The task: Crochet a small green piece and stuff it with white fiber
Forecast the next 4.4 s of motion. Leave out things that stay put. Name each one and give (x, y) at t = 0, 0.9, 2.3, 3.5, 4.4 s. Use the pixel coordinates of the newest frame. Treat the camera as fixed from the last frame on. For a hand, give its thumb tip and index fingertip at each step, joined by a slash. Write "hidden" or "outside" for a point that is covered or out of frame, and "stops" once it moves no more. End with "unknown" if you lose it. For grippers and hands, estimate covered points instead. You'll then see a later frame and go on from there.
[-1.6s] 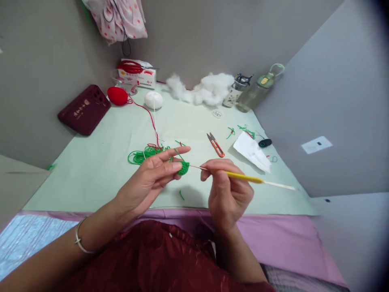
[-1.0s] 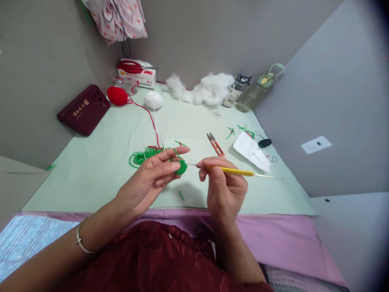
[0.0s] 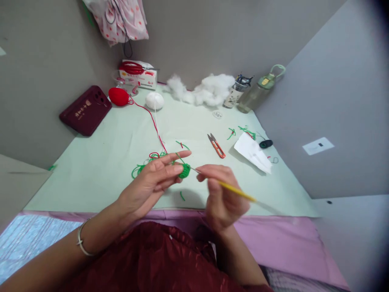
yellow-handled crochet hook: (233, 189) (228, 169) (239, 171) (236, 171) (215, 194)
left hand: (187, 166)/(191, 154) (191, 171)/(193, 158) (186, 164)/(190, 154) (185, 170)/(190, 159) (189, 175)/(191, 160)
right hand: (206, 177)/(196, 170) (206, 165)/(196, 165) (214, 165)/(205, 164) (214, 167)/(202, 170) (196, 178)/(188, 174)

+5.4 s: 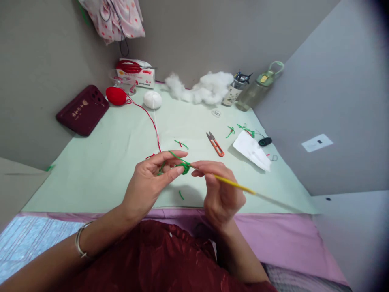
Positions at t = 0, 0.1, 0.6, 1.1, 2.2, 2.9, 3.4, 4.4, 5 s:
yellow-handled crochet hook: (232, 183) (222, 196) (222, 193) (212, 197) (236, 191) (223, 181) (223, 163) (238, 171) (233, 172)
small green crochet piece with its yarn: (184, 168) (182, 167) (184, 162) (181, 161) (177, 164) (184, 171) stops
left hand: (185, 168)/(186, 155) (185, 167)/(184, 154) (186, 160)/(185, 147) (186, 163)/(183, 145) (175, 166)/(184, 150) (188, 168)/(189, 144) (187, 173)/(192, 151) (187, 168)/(187, 154) (186, 171)/(186, 151)
right hand: (206, 174)/(196, 171) (199, 180)/(190, 176) (193, 175)/(187, 170) (191, 174)/(184, 168) (211, 179)/(203, 176) (199, 171)/(190, 171) (212, 161)/(203, 165) (218, 165)/(209, 164) (213, 168)/(202, 170)

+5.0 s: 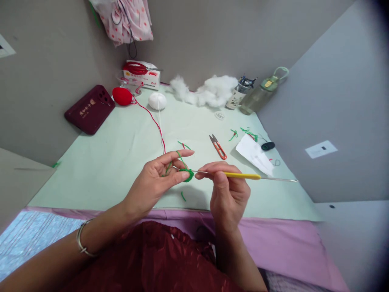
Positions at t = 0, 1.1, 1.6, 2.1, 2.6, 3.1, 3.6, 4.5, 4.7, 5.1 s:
yellow-handled crochet hook: (239, 175) (237, 172) (226, 198) (235, 176) (229, 171) (237, 173) (232, 168) (228, 170) (223, 175) (227, 165)
left hand: (191, 172)/(193, 153) (189, 168)/(189, 148) (192, 171)/(188, 151) (191, 165)/(192, 149) (194, 170)/(196, 156) (190, 166)/(192, 150) (192, 169)/(193, 155) (192, 173)/(193, 163) (195, 174)/(195, 154) (191, 167)/(192, 157)
right hand: (219, 170)/(208, 172) (218, 169)/(207, 170) (199, 182)/(191, 177) (216, 168)/(205, 168) (208, 166)/(199, 166) (215, 166)/(207, 166) (213, 166)/(205, 166) (210, 167)/(202, 169) (203, 170)/(196, 170) (215, 162)/(208, 164)

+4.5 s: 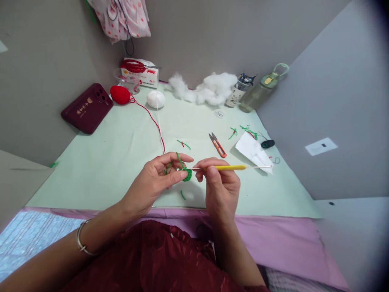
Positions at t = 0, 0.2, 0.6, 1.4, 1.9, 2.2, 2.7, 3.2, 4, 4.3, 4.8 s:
yellow-handled crochet hook: (227, 168) (222, 173) (226, 163) (227, 196) (237, 183) (233, 174) (227, 172) (236, 170) (220, 169) (224, 167) (226, 161)
small green crochet piece with its yarn: (187, 174) (190, 175) (189, 172) (186, 170) (183, 169) (190, 172) (190, 174) (183, 166) (189, 173) (195, 173) (191, 173)
left hand: (190, 172)/(191, 161) (194, 173)/(194, 152) (189, 166)/(190, 156) (189, 167)/(188, 153) (188, 165)/(193, 153) (194, 172)/(193, 149) (195, 175)/(198, 156) (189, 163)/(188, 145) (194, 170)/(193, 150) (193, 173)/(193, 146) (198, 174)/(196, 151)
right hand: (209, 166)/(201, 167) (201, 168)/(194, 168) (214, 160)/(206, 163) (201, 181)/(193, 176) (213, 174)/(204, 170) (209, 167)/(202, 168) (208, 167)/(199, 165) (210, 166)/(200, 163) (200, 167)/(195, 165) (203, 163)/(198, 161) (211, 158)/(205, 159)

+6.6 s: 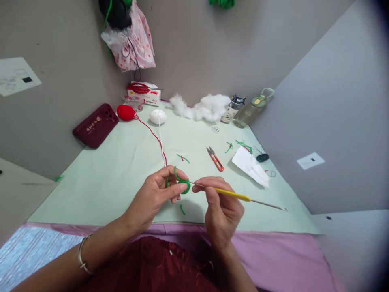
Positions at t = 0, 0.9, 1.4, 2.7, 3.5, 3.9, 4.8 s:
yellow-handled crochet hook: (231, 194) (233, 197) (231, 199) (234, 194) (215, 207) (232, 186) (228, 184)
left hand: (189, 184)/(185, 182) (188, 184)/(184, 182) (189, 185)/(182, 184) (192, 185)/(187, 184) (195, 190)/(186, 159) (190, 184)/(193, 166) (187, 186)/(190, 170)
right hand: (208, 186)/(201, 185) (210, 188)/(203, 186) (206, 190)/(200, 188) (212, 186)/(204, 185) (192, 191)/(186, 184) (211, 182)/(204, 181) (211, 182)/(202, 184)

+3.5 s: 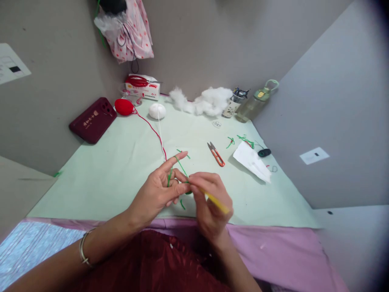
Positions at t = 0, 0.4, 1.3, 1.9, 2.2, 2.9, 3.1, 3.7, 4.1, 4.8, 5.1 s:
yellow-handled crochet hook: (216, 203) (235, 181) (230, 179) (206, 221) (222, 183) (223, 184) (225, 175) (231, 180) (228, 191) (223, 185) (229, 182)
small green crochet piece with its yarn: (188, 189) (185, 184) (186, 184) (189, 184) (188, 183) (188, 182) (188, 181) (184, 180) (183, 179) (187, 183) (186, 184)
left hand: (195, 185)/(186, 153) (190, 179)/(193, 161) (187, 181)/(190, 165) (191, 181)/(192, 163) (192, 180)/(193, 161) (191, 180)/(194, 166) (188, 177)/(192, 166) (186, 179)/(191, 166) (187, 180)/(191, 169) (191, 180)/(192, 164) (192, 183)/(192, 161)
right hand: (193, 186)/(186, 179) (212, 177)/(205, 177) (212, 177)/(203, 179) (195, 191)/(185, 185) (203, 177)/(195, 177) (201, 177)/(195, 177) (210, 173)/(202, 174) (210, 177)/(200, 178) (203, 186)/(195, 183) (203, 179)/(195, 179) (209, 180)/(200, 180)

